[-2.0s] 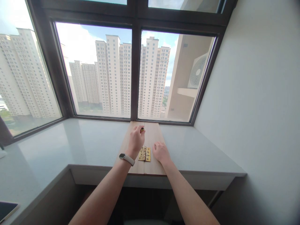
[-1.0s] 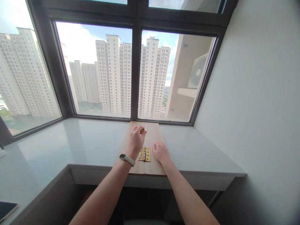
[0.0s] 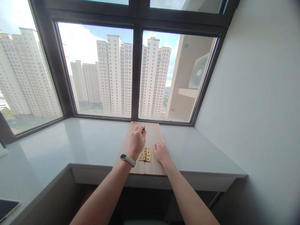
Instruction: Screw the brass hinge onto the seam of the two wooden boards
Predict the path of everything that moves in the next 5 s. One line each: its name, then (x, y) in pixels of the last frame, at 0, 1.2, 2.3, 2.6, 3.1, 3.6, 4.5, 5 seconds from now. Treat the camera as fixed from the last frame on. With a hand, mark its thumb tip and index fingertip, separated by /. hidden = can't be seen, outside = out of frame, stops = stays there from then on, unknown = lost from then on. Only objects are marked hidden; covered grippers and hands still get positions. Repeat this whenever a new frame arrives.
yellow and black screwdriver: (143, 134) (143, 135) (161, 147) (161, 147) (165, 147) (158, 162) (158, 162) (165, 135)
small silver screw: hidden hidden (137, 145) (139, 143) (146, 144) hidden hidden hidden
left hand: (145, 131)/(146, 128) (145, 126)/(143, 124) (134, 147)/(135, 148) (138, 143)/(139, 144) (147, 145)/(148, 145) (146, 147)/(148, 147) (148, 148)/(150, 150) (148, 147)/(151, 147)
right hand: (155, 146)/(155, 147) (154, 143)/(154, 141) (161, 144)/(161, 143) (160, 144)/(161, 142) (161, 147)/(161, 145) (151, 160)/(150, 160) (149, 161)/(150, 161) (162, 133)/(161, 136)

